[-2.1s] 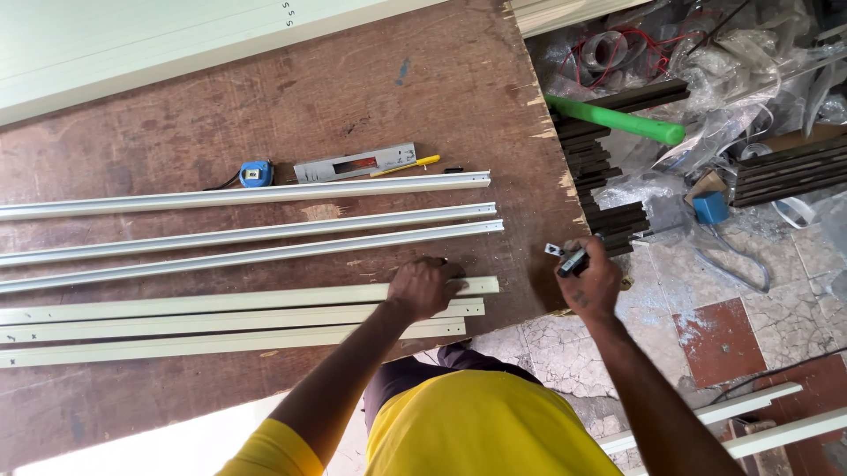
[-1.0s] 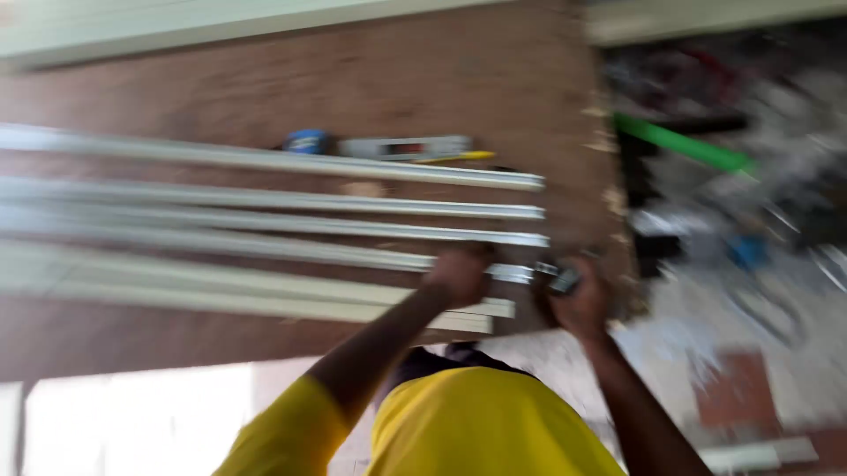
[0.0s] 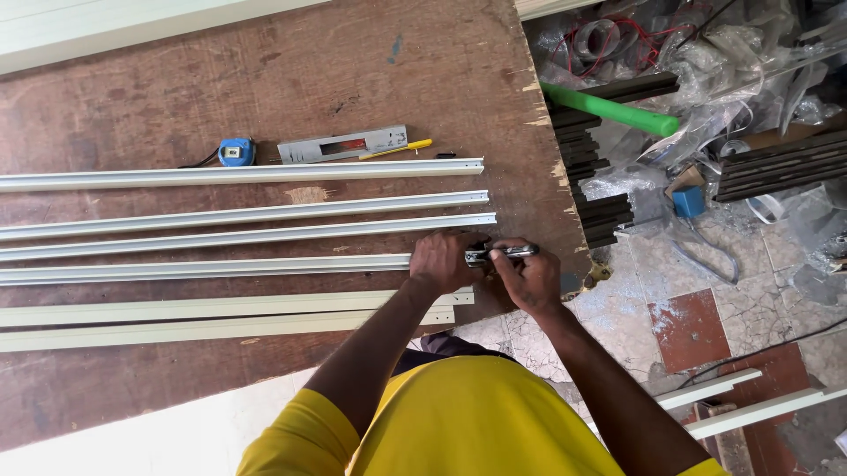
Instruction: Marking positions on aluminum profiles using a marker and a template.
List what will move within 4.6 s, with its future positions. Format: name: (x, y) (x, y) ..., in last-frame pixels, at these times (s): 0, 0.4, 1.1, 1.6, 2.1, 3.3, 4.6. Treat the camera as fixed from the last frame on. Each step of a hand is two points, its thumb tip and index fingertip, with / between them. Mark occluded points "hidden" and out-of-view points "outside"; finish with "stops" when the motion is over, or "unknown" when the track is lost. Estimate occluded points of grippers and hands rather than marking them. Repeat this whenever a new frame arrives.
black marker pen: (513, 251) (495, 252) (549, 245) (521, 257) (503, 266) (491, 270) (556, 261)
small metal bracket template: (476, 257) (471, 255) (526, 239) (495, 256) (480, 269) (465, 270) (532, 252)
long cream aluminum profile: (244, 267) (237, 265) (236, 252) stops
long cream aluminum profile: (238, 307) (238, 307) (238, 307) (230, 284) (235, 281) (229, 285) (234, 277)
long cream aluminum profile: (228, 328) (228, 328) (228, 328) (228, 328) (228, 328) (228, 328) (226, 310)
left hand: (482, 276)/(477, 239) (480, 270)/(476, 243) (454, 276)/(458, 251) (447, 291)/(437, 247) (443, 287)/(447, 261) (475, 284)/(472, 250) (422, 299)/(417, 276)
right hand: (496, 252)/(496, 247) (481, 258)/(483, 246) (535, 242)/(541, 234) (506, 262)/(512, 251) (492, 278)/(496, 263) (478, 276)/(478, 261) (539, 257)/(546, 247)

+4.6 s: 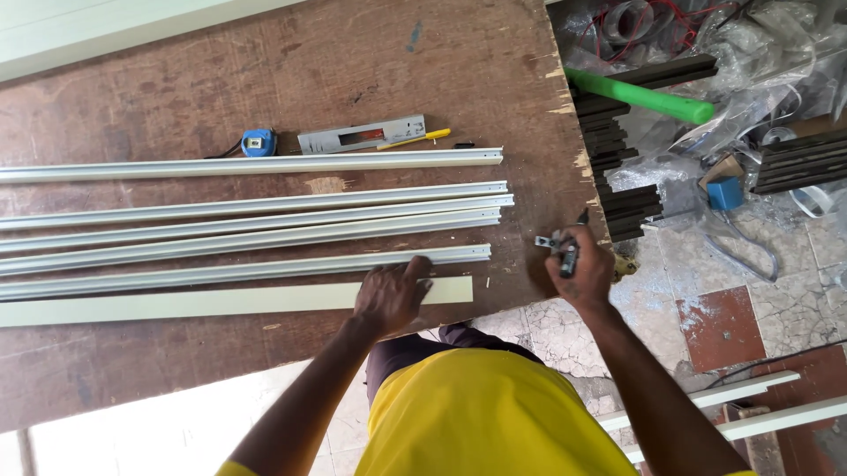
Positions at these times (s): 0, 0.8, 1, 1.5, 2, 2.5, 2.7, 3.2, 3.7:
black marker pen: (570, 251) (522, 262) (512, 262) (534, 262) (513, 263) (517, 255) (507, 256) (503, 259) (554, 227)
small metal bracket template: (545, 242) (497, 261) (479, 265) (485, 263) (483, 262) (484, 263) (481, 262) (482, 261) (530, 219)
long cream aluminum profile: (249, 241) (249, 241) (249, 241) (249, 241) (249, 241) (249, 241) (249, 241) (249, 241) (232, 249)
long cream aluminum profile: (245, 271) (245, 271) (245, 271) (245, 271) (245, 271) (245, 271) (245, 271) (245, 271) (228, 272)
long cream aluminum profile: (237, 301) (252, 297) (253, 298) (254, 301) (250, 302) (247, 300) (246, 300) (243, 300) (230, 296)
left hand: (432, 290)/(427, 267) (450, 278)/(458, 252) (488, 281)/(475, 238) (496, 283)/(489, 241) (490, 279)/(487, 240) (494, 280)/(486, 242) (491, 277)/(487, 242) (485, 280)/(483, 240) (421, 270)/(412, 217)
right hand: (553, 247)/(560, 237) (513, 273)/(512, 253) (504, 277)/(500, 254) (511, 259)/(514, 249) (493, 263)/(498, 253) (501, 266)/(499, 254) (491, 266)/(492, 253) (487, 266)/(495, 251) (534, 222)/(549, 217)

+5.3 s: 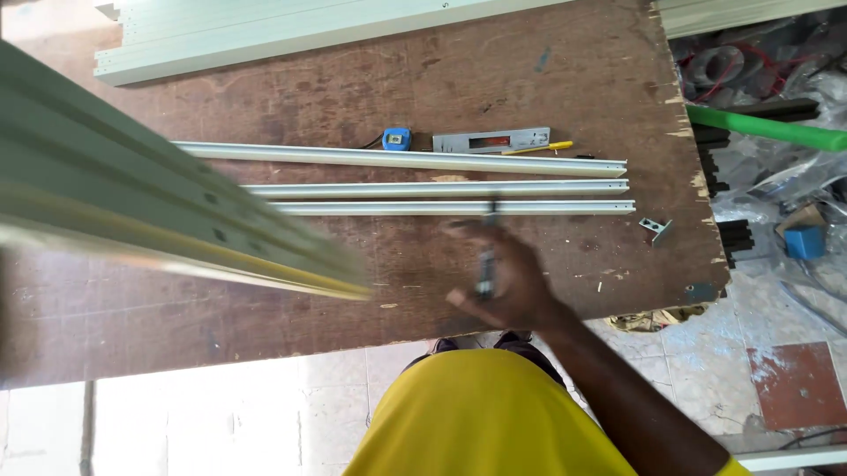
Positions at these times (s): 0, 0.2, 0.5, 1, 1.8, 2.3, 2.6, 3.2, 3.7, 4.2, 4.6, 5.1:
black marker pen: (487, 254) (481, 230) (478, 240) (486, 237) (508, 189) (498, 157) (491, 175) (473, 158) (691, 221) (625, 248) (618, 249) (657, 246)
small metal bracket template: (655, 229) (655, 229) (655, 229) (655, 229) (655, 229) (655, 229) (655, 229) (655, 229) (663, 238) (600, 258) (583, 263) (582, 256)
long cream aluminum profile: hidden (166, 202) (250, 268) (278, 242) (279, 226) (279, 226) (279, 226) (283, 200) (419, 193) stops
long cream aluminum profile: hidden (165, 242) (249, 284) (277, 257) (276, 242) (276, 242) (276, 242) (282, 216) (405, 214) stops
long cream aluminum profile: hidden (165, 281) (252, 301) (281, 275) (279, 262) (279, 262) (279, 262) (282, 228) (374, 236) (399, 246) (409, 254) (416, 253)
long cream aluminum profile: (371, 209) (371, 209) (371, 209) (371, 209) outside (263, 180) (281, 198) (293, 199) (405, 189) stops
long cream aluminum profile: (368, 190) (368, 190) (368, 190) (368, 190) outside (265, 168) (282, 188) (293, 188) (413, 178) stops
long cream aluminum profile: (364, 157) (364, 157) (364, 157) (364, 157) outside (277, 171) (291, 190) (296, 181) (420, 167) stops
right hand: (458, 287)/(467, 235) (442, 299)/(448, 229) (474, 298)/(459, 246) (475, 300)/(468, 240) (462, 219)/(510, 149) (468, 212)/(481, 164) (474, 229)/(476, 184) (452, 200)/(466, 171) (656, 239)/(664, 228) (608, 269)/(610, 252) (598, 280)/(597, 250) (633, 259)/(643, 231)

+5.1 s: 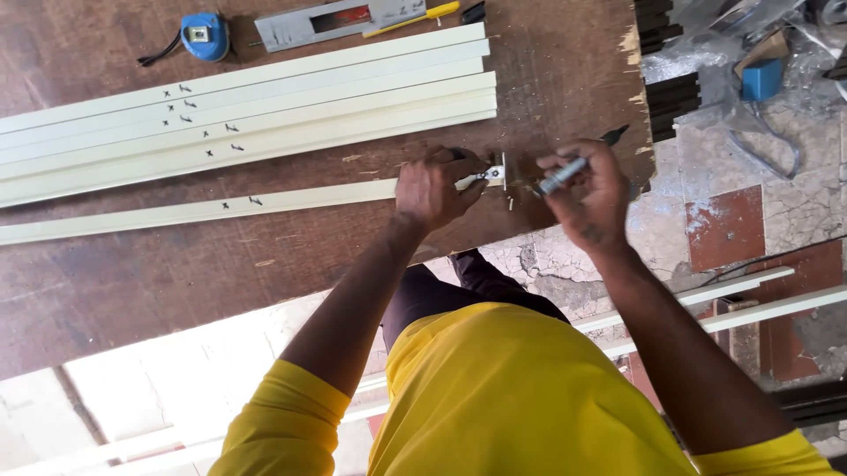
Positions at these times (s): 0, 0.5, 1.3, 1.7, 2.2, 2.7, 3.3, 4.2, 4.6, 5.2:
black marker pen: (572, 168) (560, 184) (522, 189) (521, 179) (582, 167) (543, 148) (564, 155) (582, 155) (585, 142) (559, 134)
small metal bracket template: (494, 172) (498, 184) (481, 193) (492, 191) (564, 170) (532, 158) (526, 160) (567, 157) (570, 141) (545, 134)
long cream aluminum profile: (247, 127) (247, 127) (247, 127) (247, 127) (247, 127) (247, 127) (247, 127) (247, 127) (193, 128) (218, 157)
long cream aluminum profile: (247, 148) (247, 148) (247, 148) (247, 148) (197, 148) (219, 177) (218, 178) (226, 186) stops
long cream aluminum profile: (249, 205) (223, 211) (201, 209) (201, 208) (217, 216) stops
left hand: (482, 184)/(480, 169) (486, 188)/(482, 171) (486, 190)/(481, 173) (487, 190)/(483, 168) (440, 135)/(444, 104) (518, 167)/(519, 134) (514, 165)/(508, 142) (481, 142)/(482, 111) (429, 104)/(438, 86) (482, 152)/(477, 117)
right hand: (542, 187)/(559, 146) (537, 183)/(540, 172) (507, 193)/(509, 176) (507, 181)/(515, 166) (557, 171)/(569, 155) (531, 158)/(535, 136) (543, 154)/(546, 146) (560, 151)/(572, 136) (563, 145)/(578, 125) (544, 135)/(553, 115)

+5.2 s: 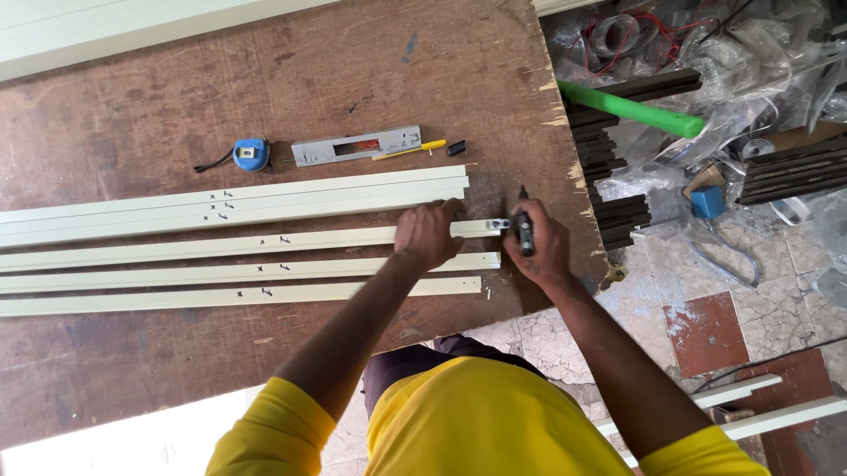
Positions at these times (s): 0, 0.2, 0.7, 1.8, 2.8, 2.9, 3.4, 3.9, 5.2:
black marker pen: (524, 226) (507, 222) (536, 221) (509, 222) (543, 215) (532, 211) (559, 218) (536, 223) (572, 225)
small metal bracket template: (499, 225) (489, 224) (494, 224) (484, 223) (514, 219) (509, 219) (508, 221) (505, 221) (545, 221)
long cream aluminum profile: (232, 216) (232, 216) (232, 216) (232, 216) (251, 225) (253, 228) (257, 228) (257, 226) (264, 241)
left hand: (463, 241)/(458, 213) (491, 237)/(484, 212) (490, 238)/(483, 216) (489, 238)/(482, 217) (461, 228)/(454, 212) (479, 233)/(473, 214) (504, 232)/(498, 212) (499, 232)/(497, 212) (411, 207)/(414, 190)
right hand: (513, 227)/(517, 211) (502, 228)/(501, 207) (515, 218)/(517, 215) (501, 223)/(505, 214) (526, 224)/(533, 208) (521, 224)/(526, 205) (546, 211)/(542, 206) (529, 224)/(527, 213) (552, 231)/(561, 216)

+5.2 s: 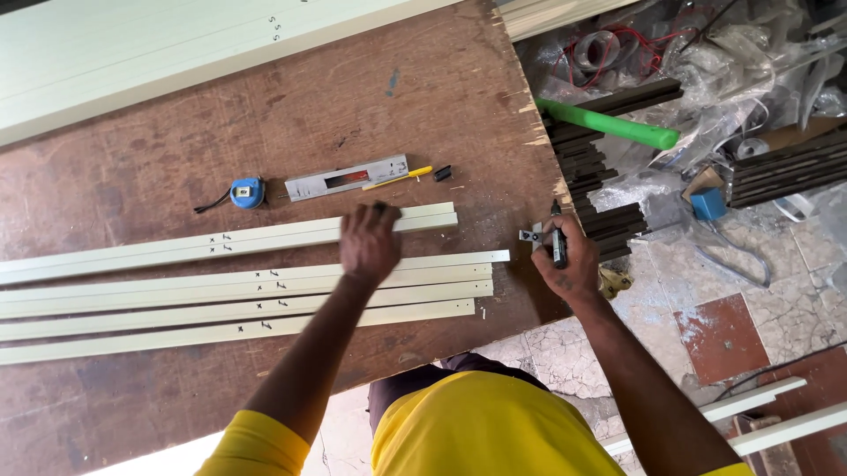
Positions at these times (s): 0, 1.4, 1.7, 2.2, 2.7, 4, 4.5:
black marker pen: (557, 238) (532, 230) (547, 227) (542, 221) (532, 214) (606, 227) outside
small metal bracket template: (531, 237) (504, 236) (509, 236) (518, 217) (491, 222) (486, 221) hidden
long cream aluminum profile: (229, 247) (256, 260) (255, 263) (269, 266) (269, 266) (269, 266) hidden
long cream aluminum profile: (228, 237) (228, 237) (228, 237) (243, 242) (256, 245) (268, 258) hidden
left hand: (400, 234)/(402, 217) (502, 246)/(498, 229) (502, 246)/(495, 227) (444, 230)/(445, 215) (491, 230)/(484, 215) (477, 236)/(472, 213) unknown
right hand: (539, 245)/(546, 230) (521, 237)/(522, 228) (526, 226)/(533, 219) (521, 222)/(532, 209) (517, 213)/(514, 206) (584, 218)/(585, 214) outside

